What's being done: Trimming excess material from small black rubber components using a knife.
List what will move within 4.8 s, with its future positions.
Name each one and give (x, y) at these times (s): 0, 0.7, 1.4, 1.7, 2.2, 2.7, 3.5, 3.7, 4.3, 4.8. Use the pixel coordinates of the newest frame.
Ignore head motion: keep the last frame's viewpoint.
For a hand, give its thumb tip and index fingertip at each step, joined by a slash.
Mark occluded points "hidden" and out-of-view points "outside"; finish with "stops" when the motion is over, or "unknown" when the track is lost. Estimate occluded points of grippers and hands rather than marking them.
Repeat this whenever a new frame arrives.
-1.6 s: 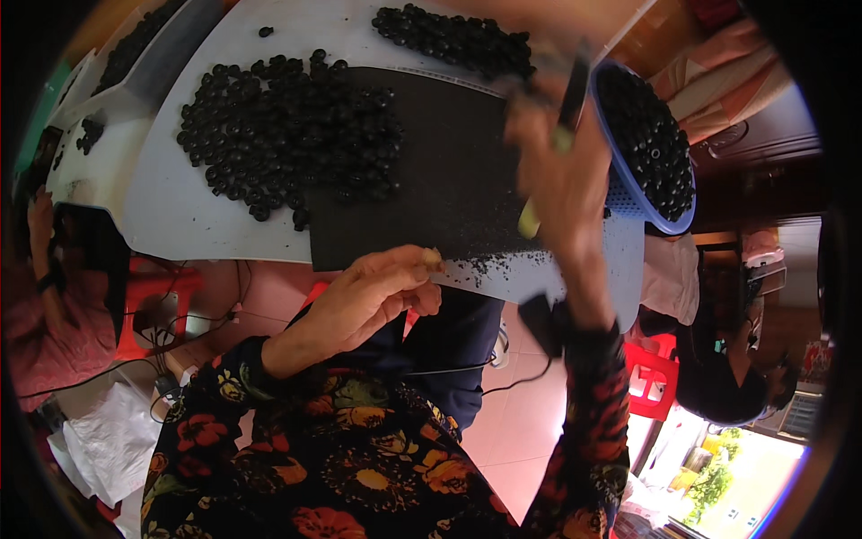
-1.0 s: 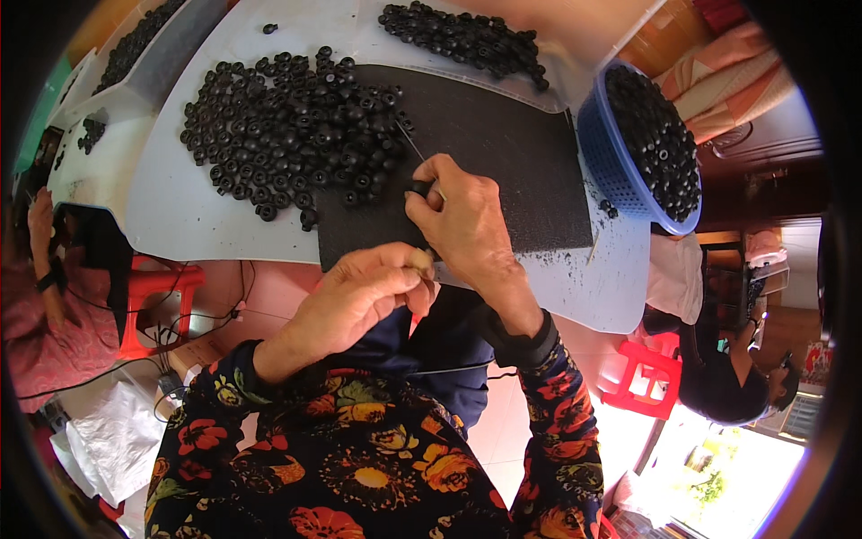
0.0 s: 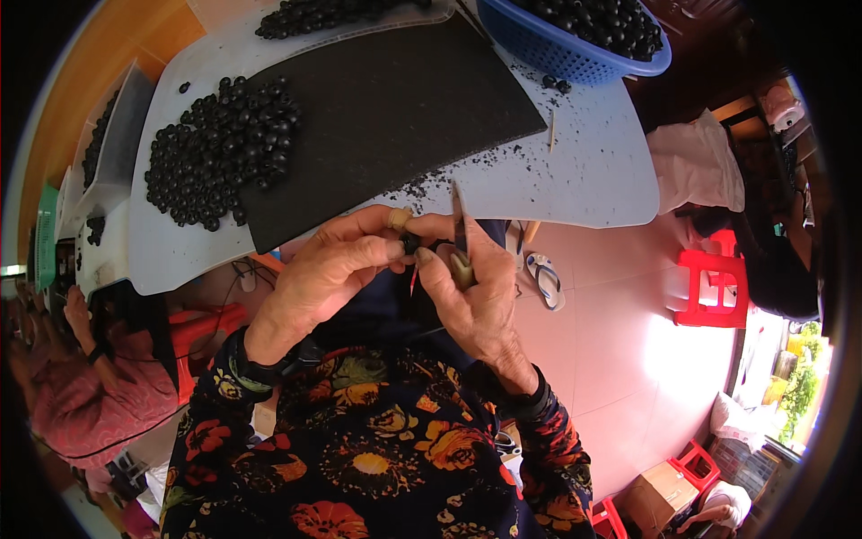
small knife with pale yellow-green handle: (461, 245) (467, 244) (417, 255) (415, 259) (416, 258) (419, 250) (479, 234) (438, 252) (304, 146) (319, 149)
small black rubber component: (409, 244) (409, 249) (410, 240) (411, 243) (412, 242) (413, 281) (410, 260) (403, 250) hidden hidden
left hand: (391, 243)/(414, 229) (401, 260)/(422, 238) (398, 255)/(421, 236) (399, 254)/(422, 238) (398, 255)/(423, 237) (407, 303)/(427, 283) (397, 265)/(422, 248) (380, 248)/(408, 241) (333, 260)/(358, 262) (334, 235)/(359, 241)
right hand: (423, 258)/(421, 226) (433, 244)/(432, 248) (413, 266)/(431, 258) (413, 270)/(429, 257) (414, 266)/(427, 254) (427, 265)/(437, 266) (442, 241)/(434, 258) (393, 259)/(398, 234) (287, 157)/(286, 142) (334, 169)/(338, 160)

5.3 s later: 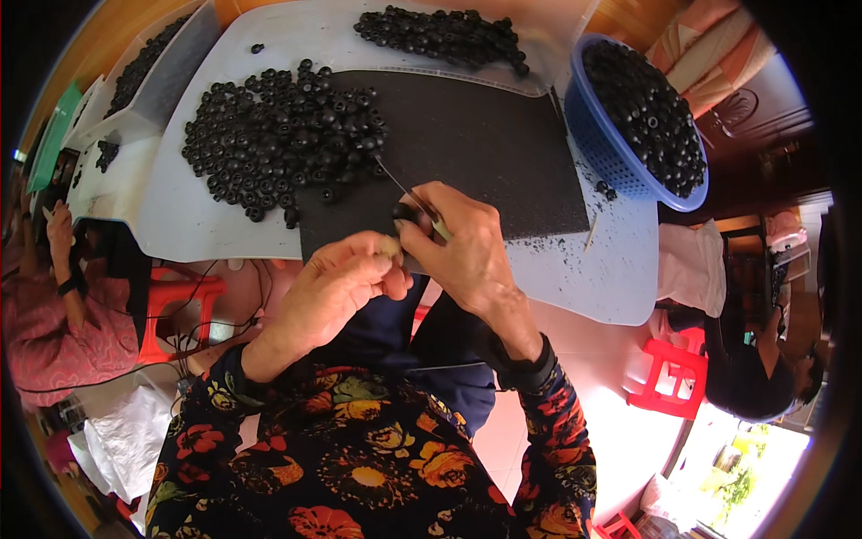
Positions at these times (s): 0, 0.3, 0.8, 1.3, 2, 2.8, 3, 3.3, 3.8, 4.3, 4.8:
small knife with pale yellow-green handle: (423, 209) (448, 270) (440, 290) (487, 303) (489, 312) (445, 310) (445, 314) (435, 313) (495, 323) (513, 316) (538, 71)
small black rubber component: (403, 213) (413, 247) (411, 268) (420, 287) (426, 288) (427, 291) (424, 293) (400, 328) (421, 318) (432, 299) hidden
left hand: (384, 261)/(404, 266) (399, 250)/(420, 232) (424, 275)/(439, 264) (435, 304)/(450, 282) (441, 309)/(453, 284) (445, 307)/(460, 291) (442, 308)/(460, 296) (418, 334)/(436, 325) (435, 329)/(456, 304) (440, 308)/(459, 294) (410, 256)/(430, 256)
right hand: (409, 229)/(416, 211) (420, 269)/(426, 254) (433, 298)/(445, 264) (461, 298)/(449, 295) (471, 302)/(455, 309) (446, 320)/(461, 322) (443, 318)/(461, 321) (428, 324)/(444, 328) (467, 324)/(456, 329) (471, 313)/(473, 296) (491, 72)/(506, 65)

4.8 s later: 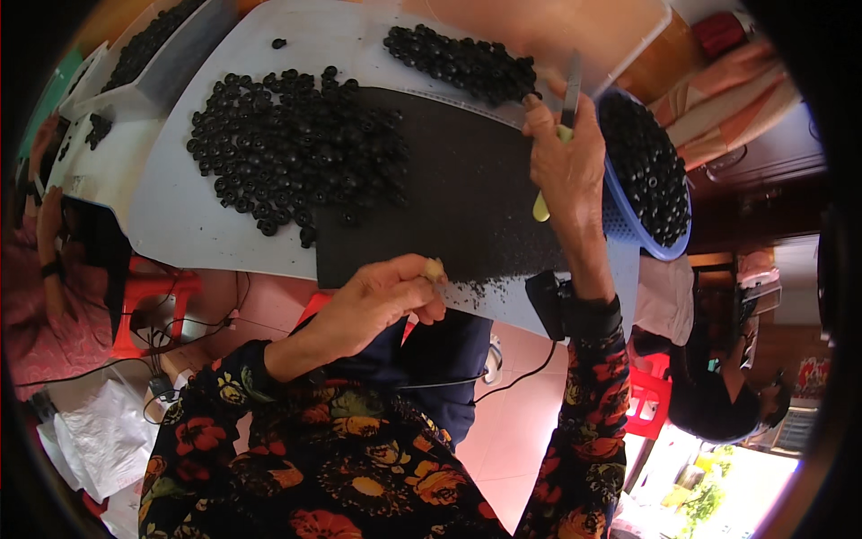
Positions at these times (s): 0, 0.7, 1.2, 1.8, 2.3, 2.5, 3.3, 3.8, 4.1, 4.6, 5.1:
small knife with pale yellow-green handle: (564, 127) (468, 222) (502, 318) (459, 329) (457, 328) (452, 326) (497, 340) (496, 333) (560, 128) (364, 221) (487, 290)
small black rubber component: hidden (448, 233) (453, 298) (468, 319) (467, 320) (464, 320) (458, 335) (460, 321) hidden hidden hidden
left hand: (424, 286)/(441, 287) (415, 286)/(433, 287) (449, 303)/(461, 297) (460, 328)/(475, 310) (458, 328)/(473, 314) (452, 327)/(469, 315) (447, 345)/(463, 324) (448, 330)/(463, 315) (439, 346)/(455, 337) (423, 358)/(437, 359) (429, 278)/(446, 282)
right hand: (523, 121)/(534, 114) (447, 243)/(462, 226) (479, 320)/(483, 298) (455, 339)/(468, 335) (454, 336)/(466, 335) (450, 332)/(462, 333) (471, 340)/(461, 338) (467, 318)/(467, 305) (511, 122)/(530, 104) (379, 233)/(388, 220) (447, 294)/(455, 269)

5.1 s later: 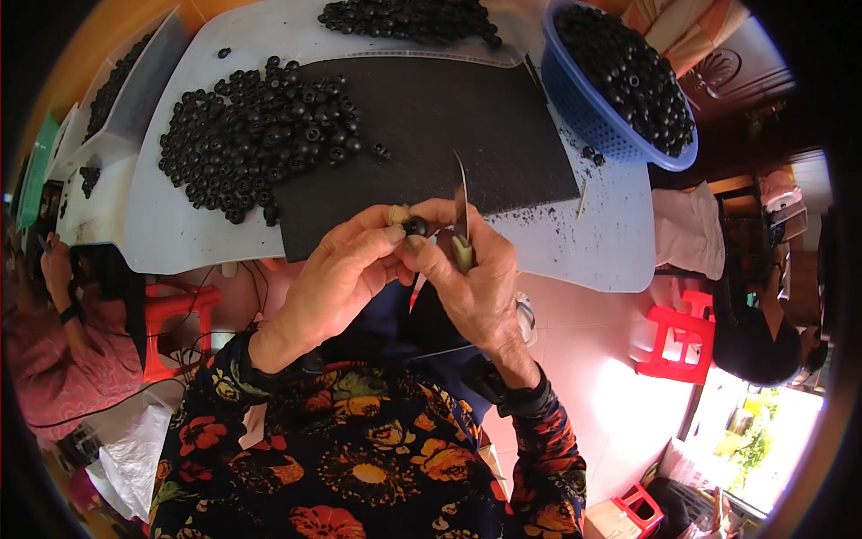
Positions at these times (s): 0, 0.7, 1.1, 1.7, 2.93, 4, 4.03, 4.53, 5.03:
small knife with pale yellow-green handle: (461, 232) (474, 291) (438, 281) (437, 285) (491, 293) (409, 144) (415, 147) (470, 216) (499, 266)
small black rubber component: (415, 228) (436, 267) (436, 266) (435, 269) (436, 295) hidden hidden hidden hidden
small black rubber component: (381, 152) (381, 152) (381, 152) (381, 152) (381, 152) (397, 162) (401, 166) (420, 218) (443, 259)
left hand: (390, 229)/(413, 231) (427, 271)/(445, 255) (424, 274)/(446, 260) (418, 278)/(442, 266) (428, 303)/(447, 287) (387, 228)/(413, 224) (386, 227)/(412, 223) (392, 219)/(416, 212) (431, 266)/(447, 252)
right hand: (415, 243)/(420, 216) (454, 277)/(457, 276) (436, 290)/(446, 281) (434, 294)/(447, 285) (464, 289)/(452, 300) (396, 170)/(405, 150) (400, 174)/(410, 156) (420, 225)/(425, 207) (457, 257)/(451, 247)

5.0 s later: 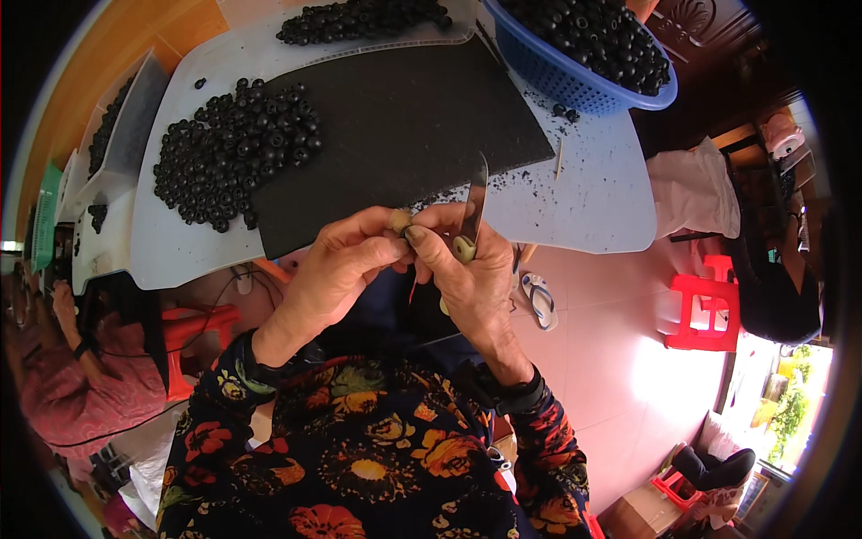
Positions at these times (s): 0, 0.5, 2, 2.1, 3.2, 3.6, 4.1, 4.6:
small knife with pale yellow-green handle: (467, 234) (454, 275) (445, 268) (446, 273) (447, 250) (367, 96) (378, 139) (429, 229)
small black rubber component: (408, 236) (411, 243) (420, 333) (422, 332) (407, 257) hidden hidden hidden
small black rubber component: hidden hidden hidden hidden hidden hidden (352, 155) (395, 227)
left hand: (397, 244)/(415, 229) (402, 252)/(425, 231) (407, 335)/(436, 327) (409, 330)/(435, 320) (392, 260)/(417, 241) (358, 224)/(377, 217) (349, 214)/(370, 204) (371, 219)/(386, 209)
right hand: (420, 231)/(415, 223) (433, 262)/(438, 262) (443, 275)/(454, 277) (444, 278)/(455, 282) (408, 251)/(406, 243) (335, 108)/(349, 86) (356, 165)/(363, 151) (398, 244)/(405, 221)

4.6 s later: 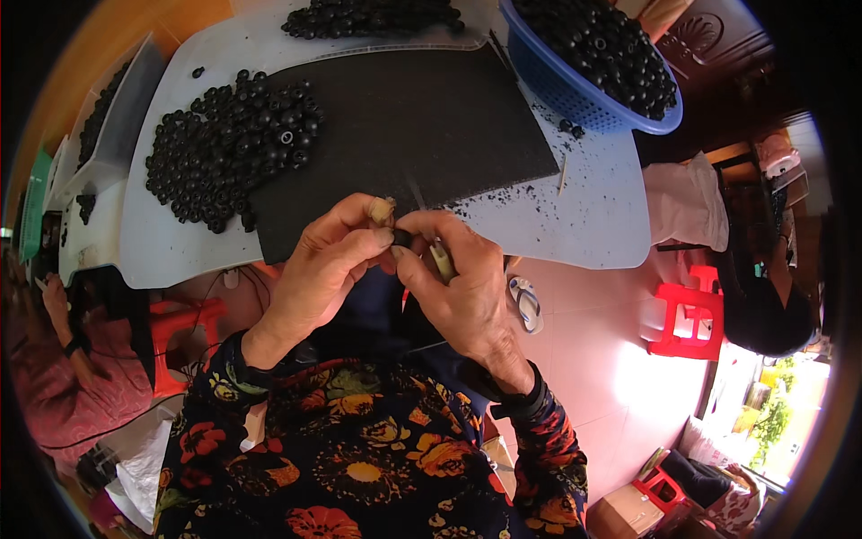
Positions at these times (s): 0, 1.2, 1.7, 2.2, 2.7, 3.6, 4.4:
small knife with pale yellow-green handle: (435, 243) (473, 273) (425, 280) (425, 274) (478, 281) (459, 235) (334, 159)
small black rubber component: (401, 239) (421, 260) (422, 263) (421, 260) (424, 285) (409, 245) hidden
left hand: (378, 229)/(393, 219) (414, 271)/(435, 252) (411, 276)/(434, 255) (404, 279)/(431, 258) (413, 293)/(433, 277) (403, 247)/(423, 251) (358, 246)/(382, 253)
right hand: (404, 256)/(412, 233) (448, 261)/(445, 268) (422, 286)/(438, 275) (429, 279)/(443, 275) (449, 280)/(442, 291) (423, 235)/(421, 224) (337, 171)/(338, 155)

